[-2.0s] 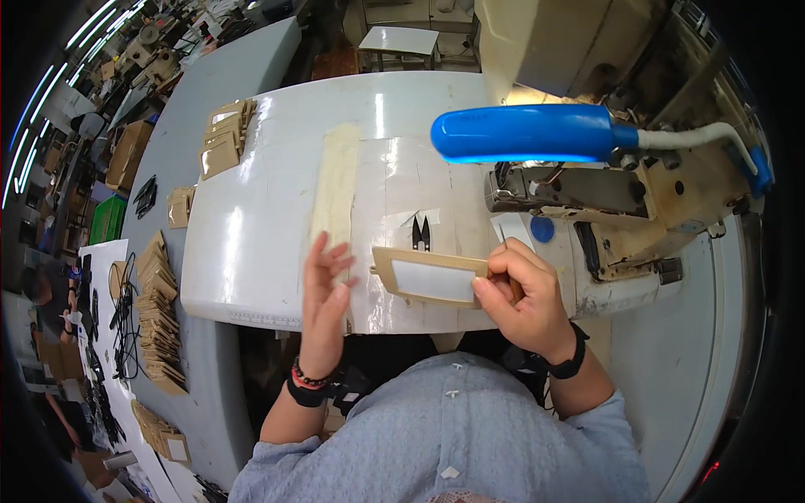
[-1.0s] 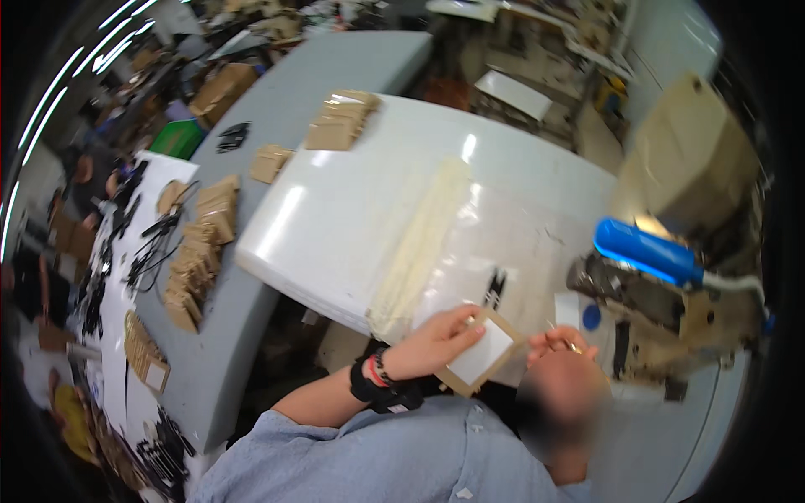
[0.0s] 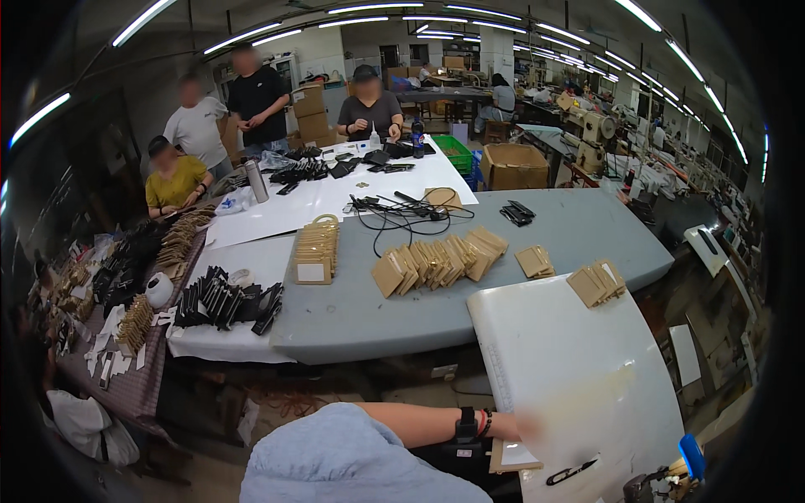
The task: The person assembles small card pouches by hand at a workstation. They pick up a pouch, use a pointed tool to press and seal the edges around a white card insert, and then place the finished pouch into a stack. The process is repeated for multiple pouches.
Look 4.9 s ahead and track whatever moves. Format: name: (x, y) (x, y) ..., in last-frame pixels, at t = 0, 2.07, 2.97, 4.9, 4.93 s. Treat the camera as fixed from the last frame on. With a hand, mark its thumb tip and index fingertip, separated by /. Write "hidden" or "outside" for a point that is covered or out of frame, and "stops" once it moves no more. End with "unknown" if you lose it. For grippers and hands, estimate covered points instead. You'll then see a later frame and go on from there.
tan card pouch with white insert: (516, 454) (560, 491) (557, 461) (537, 445) (539, 444)
awl with wooden handle: hidden hidden (609, 473) (595, 460) (596, 463)
left hand: (540, 440)/(533, 445) (590, 492)/(585, 481) (582, 437)/(570, 450) (561, 430)/(568, 432) (562, 429)/(569, 432)

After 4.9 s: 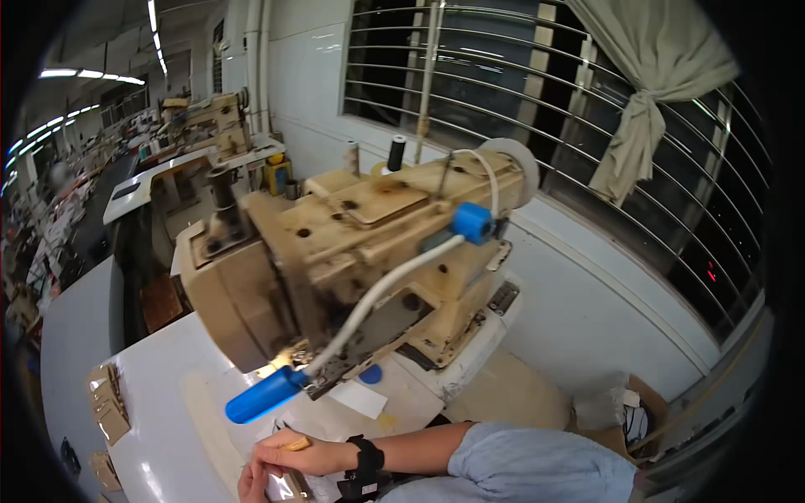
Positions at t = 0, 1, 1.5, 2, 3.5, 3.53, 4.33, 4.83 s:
tan card pouch with white insert: (287, 484) (275, 456) (329, 474) (315, 487) (312, 498) stops
awl with wooden handle: (292, 445) (435, 452) (370, 462) (350, 467) (344, 480) stops
left hand: (262, 467)/(265, 450) (267, 451)/(267, 443) (316, 471)/(313, 457) (296, 479)/(299, 464) (290, 482)/(299, 481) stops
right hand: (258, 446)/(265, 475) (413, 455)/(403, 466) (356, 464)/(346, 474) (334, 474)/(327, 475) (329, 487)/(321, 487) stops

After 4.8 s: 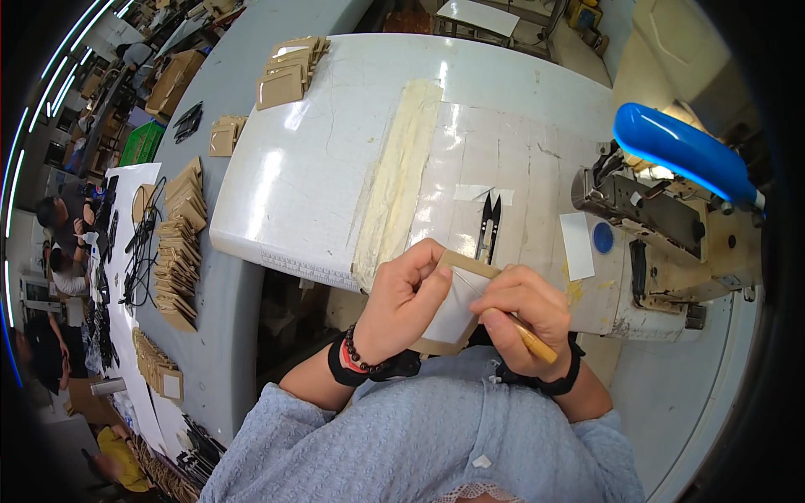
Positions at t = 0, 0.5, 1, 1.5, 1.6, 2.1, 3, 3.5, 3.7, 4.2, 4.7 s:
tan card pouch with white insert: (454, 303) (455, 302) (467, 296) (472, 305) stops
awl with wooden handle: (514, 326) (509, 328) (536, 300) (548, 286) (536, 306) (507, 341) (511, 338) (512, 338) (512, 341) (510, 334) (510, 329)
left hand: (448, 267)/(455, 273) (449, 267)/(456, 270) (454, 271)/(461, 261) (459, 278)/(471, 266) (454, 276)/(470, 265) (447, 276)/(465, 266) (447, 277)/(469, 262) (451, 271)/(465, 274) (449, 268)/(466, 269) (447, 270)/(468, 261) (449, 274)/(468, 261)
right hand: (489, 313)/(481, 307) (483, 312)/(479, 305) (507, 284)/(491, 290) (517, 275)/(506, 283) (502, 291)/(499, 284) (478, 318)/(479, 300) (482, 317)/(483, 299) (481, 317)/(483, 301) (482, 320)/(482, 307) (479, 315)/(480, 299) (480, 310)/(481, 294)

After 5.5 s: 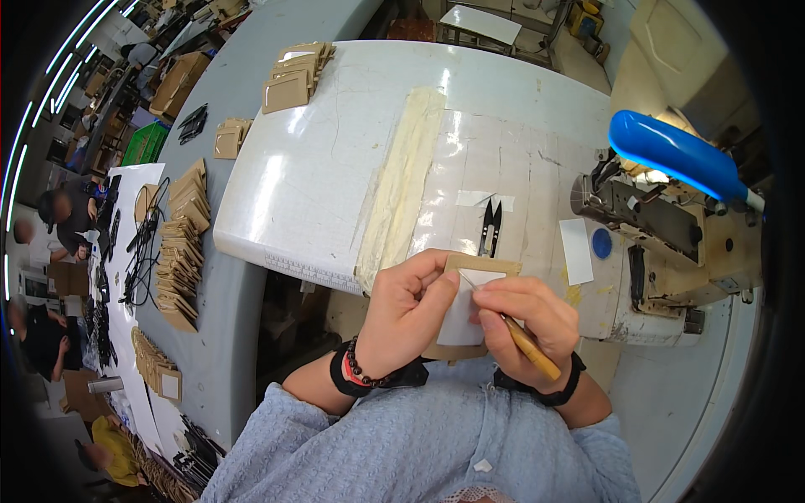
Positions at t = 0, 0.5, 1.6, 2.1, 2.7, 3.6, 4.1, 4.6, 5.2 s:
tan card pouch with white insert: (470, 307) (471, 307) (475, 294) (474, 295) (502, 304) (530, 283) (515, 297) (517, 272) (518, 272)
awl with wooden handle: (514, 331) (515, 331) (545, 263) (545, 267) (555, 304) (579, 268) (561, 346) (522, 341) (523, 342)
left hand: (453, 275)/(473, 266) (453, 277)/(472, 267) (463, 289)/(478, 258) (465, 274)/(471, 262) (491, 267)/(501, 248) (512, 279)/(515, 267) (485, 269)/(502, 258) (482, 275)/(501, 254) (485, 275)/(504, 253)
right hand: (484, 314)/(484, 297) (484, 313)/(484, 296) (529, 235)/(502, 268) (524, 238)/(499, 263) (537, 279)/(514, 276) (564, 241)/(545, 257) (537, 314)/(533, 306) (492, 313)/(503, 297) (495, 311)/(504, 296)

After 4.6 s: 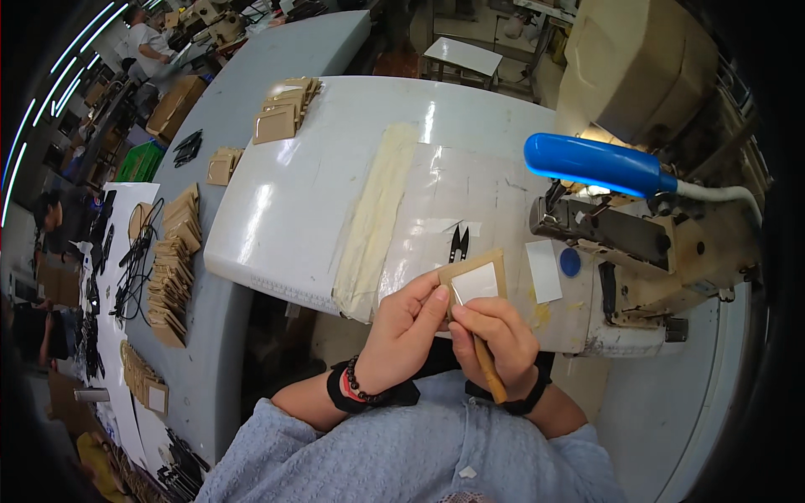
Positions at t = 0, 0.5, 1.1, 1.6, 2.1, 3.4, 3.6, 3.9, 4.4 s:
tan card pouch with white insert: (475, 288) (476, 288) (476, 288) (466, 312) (477, 318) (470, 308) (471, 297) (478, 300) (482, 299)
awl with wooden handle: (482, 351) (483, 352) (487, 352) (534, 305) (528, 340) (524, 327) (526, 283) (531, 309) (510, 345)
left hand: (444, 291)/(463, 273) (446, 292)/(466, 272) (445, 293)/(464, 272) (448, 309)/(464, 280) (448, 298)/(465, 284) (448, 306)/(458, 278) (457, 303)/(469, 272) (448, 286)/(466, 272) (448, 289)/(471, 276)
right hand: (454, 326)/(460, 309) (456, 324)/(462, 309) (460, 324)/(464, 312) (510, 276)/(484, 307) (503, 306)/(483, 314) (502, 294)/(477, 312) (514, 259)/(493, 290) (515, 273)/(483, 293) (486, 315)/(473, 311)

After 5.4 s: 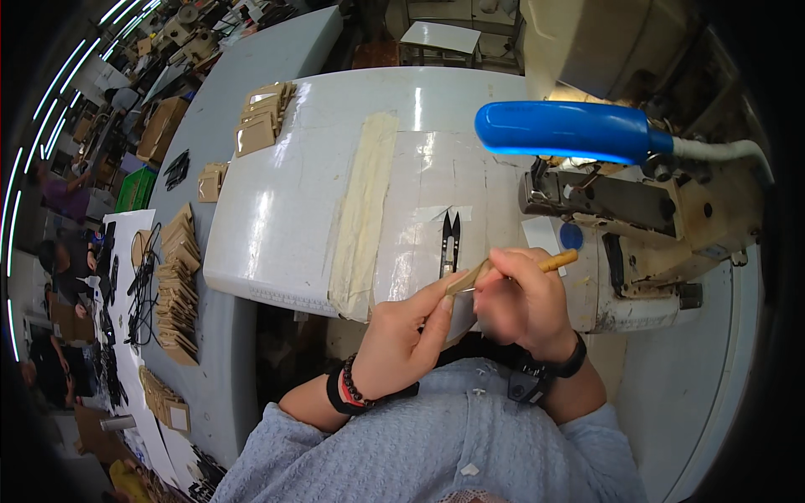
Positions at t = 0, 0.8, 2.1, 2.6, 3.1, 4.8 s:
tan card pouch with white insert: (463, 299) (476, 291) (469, 275) (462, 302) (474, 322) (463, 306)
awl with wooden handle: (531, 269) (491, 358) (523, 305) (530, 282) (545, 336) (463, 312)
left hand: (446, 302)/(460, 270) (441, 287)/(461, 269) (443, 292)/(453, 252) (441, 301)/(455, 273) (436, 291)/(459, 286) (433, 285)/(446, 278)
right hand: (504, 250)/(485, 285) (460, 320)/(460, 311) (522, 277)/(476, 297) (499, 256)/(478, 294) (515, 310)/(515, 302) (454, 336)/(458, 333)

